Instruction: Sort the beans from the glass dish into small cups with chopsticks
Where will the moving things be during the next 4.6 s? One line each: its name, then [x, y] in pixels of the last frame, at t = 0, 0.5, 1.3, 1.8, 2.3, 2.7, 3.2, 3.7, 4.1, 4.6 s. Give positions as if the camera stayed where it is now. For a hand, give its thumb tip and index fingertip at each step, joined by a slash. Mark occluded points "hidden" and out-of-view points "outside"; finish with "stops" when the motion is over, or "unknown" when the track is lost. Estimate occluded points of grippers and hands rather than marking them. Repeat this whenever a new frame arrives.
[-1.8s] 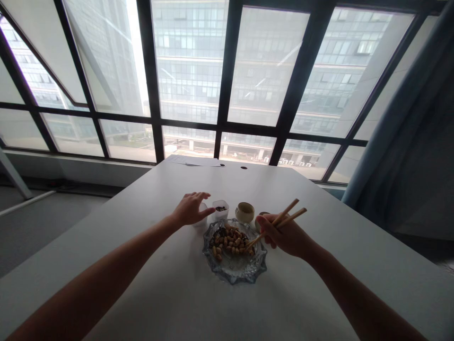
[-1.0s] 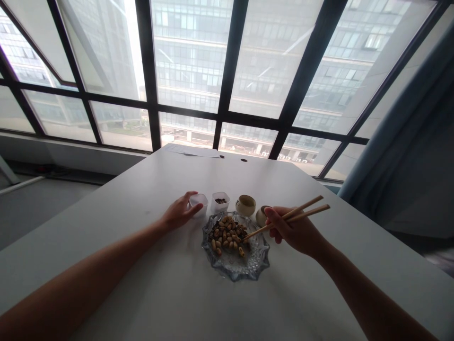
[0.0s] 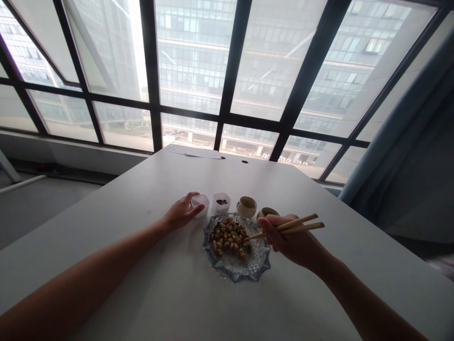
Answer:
pair of wooden chopsticks: [284, 228] [285, 228] [288, 229] [288, 219] [286, 223] [284, 232] [285, 228] [284, 232] [270, 239] [270, 243]
right hand: [258, 222]/[268, 241] [259, 223]/[269, 242] [261, 225]/[271, 245] [266, 210]/[270, 227] [264, 215]/[270, 233] [255, 228]/[264, 244] [256, 220]/[261, 236] [257, 225]/[262, 244] [244, 230]/[247, 241] [242, 230]/[244, 242]

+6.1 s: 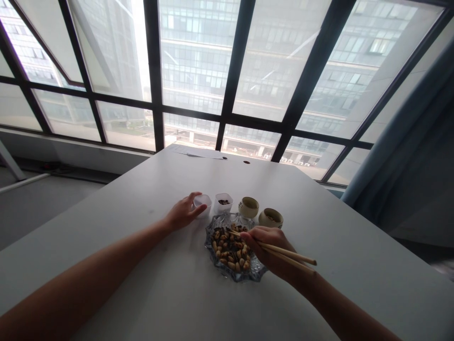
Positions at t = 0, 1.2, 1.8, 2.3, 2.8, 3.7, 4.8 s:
pair of wooden chopsticks: [272, 249] [275, 248] [287, 217] [287, 217] [252, 224] [291, 219] [284, 230]
left hand: [207, 205]/[201, 195] [206, 205]/[202, 195] [204, 213]/[203, 194] [202, 213]/[207, 196] [207, 217]/[207, 196] stops
right hand: [242, 235]/[253, 252] [244, 237]/[252, 252] [272, 203]/[266, 214] [273, 203]/[266, 214] [224, 216]/[224, 220] [270, 211]/[270, 225] [259, 220]/[260, 236]

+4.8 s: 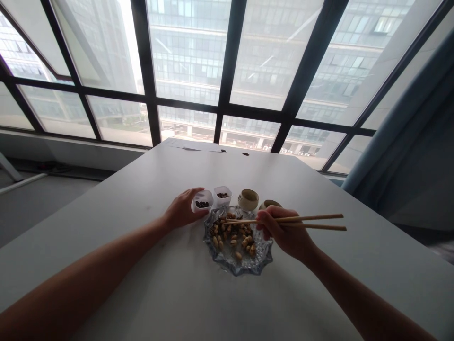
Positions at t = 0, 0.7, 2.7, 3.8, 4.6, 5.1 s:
pair of wooden chopsticks: [285, 222] [279, 223] [242, 203] [279, 229] [281, 208] [282, 205]
right hand: [259, 213]/[260, 228] [257, 211]/[254, 224] [218, 196]/[224, 208] [249, 223]/[256, 238] [263, 198]/[260, 210] [269, 192]/[266, 204]

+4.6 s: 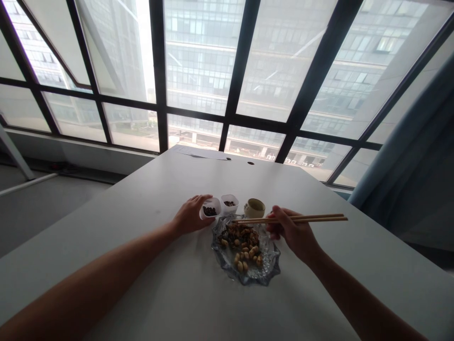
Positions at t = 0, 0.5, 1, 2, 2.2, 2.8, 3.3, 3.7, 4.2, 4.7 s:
pair of wooden chopsticks: [289, 220] [291, 216] [296, 220] [312, 230] [311, 227] [318, 228] [313, 218] [284, 235] [294, 223] [289, 220]
translucent plastic cup: [229, 205] [229, 205] [229, 205] [229, 205] [229, 205] [238, 200] [236, 199] [230, 203] stops
left hand: [212, 218]/[213, 198] [212, 217]/[213, 197] [212, 217]/[212, 197] [218, 211]/[216, 191] [230, 208]/[225, 188] [235, 210]/[242, 189] [236, 209]/[237, 188] [233, 206]/[227, 189] [211, 202]/[207, 194] [214, 207]/[208, 195]

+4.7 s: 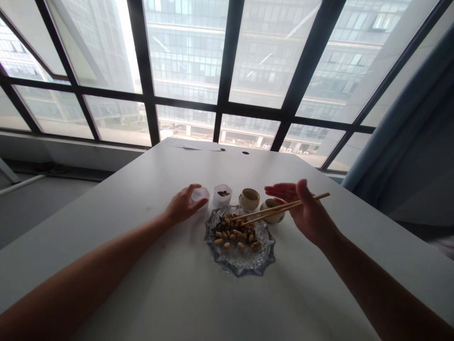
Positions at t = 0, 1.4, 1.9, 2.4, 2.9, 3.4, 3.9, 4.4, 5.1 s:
pair of wooden chopsticks: [282, 208] [291, 228] [282, 225] [275, 229] [285, 222] [294, 213] [293, 216] [293, 212] [287, 202]
right hand: [303, 180]/[274, 191] [330, 190]/[334, 230] [312, 194]/[311, 230] [266, 208]/[265, 232] [270, 209]/[273, 231] [269, 204]/[276, 225] [267, 210]/[272, 229] [269, 202]/[271, 220] [281, 184]/[279, 200]

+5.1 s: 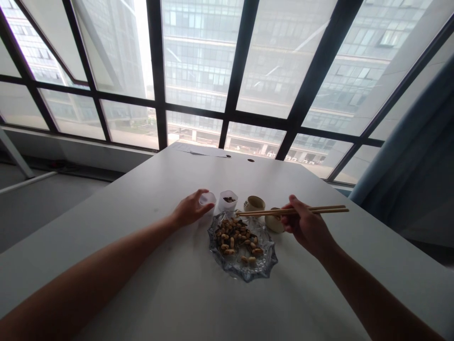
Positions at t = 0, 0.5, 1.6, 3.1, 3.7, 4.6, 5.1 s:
pair of wooden chopsticks: [293, 211] [303, 255] [354, 207] [304, 252] [307, 240] [303, 243] [300, 287]
translucent plastic cup: [207, 202] [208, 202] [218, 207] [209, 204] stops
round green ceramic cup: [276, 221] [276, 221] [290, 222] [277, 220] stops
left hand: [213, 204]/[208, 193] [211, 211]/[210, 189] [285, 233]/[276, 210] [206, 205]/[201, 193] [207, 206]/[203, 194] [209, 216]/[203, 191] [207, 216]/[204, 192]
right hand: [287, 193]/[285, 209] [279, 242]/[280, 248] [331, 191]/[330, 211] [287, 239]/[282, 248] [298, 226]/[287, 237] [303, 229]/[288, 239] [291, 293]/[276, 277]

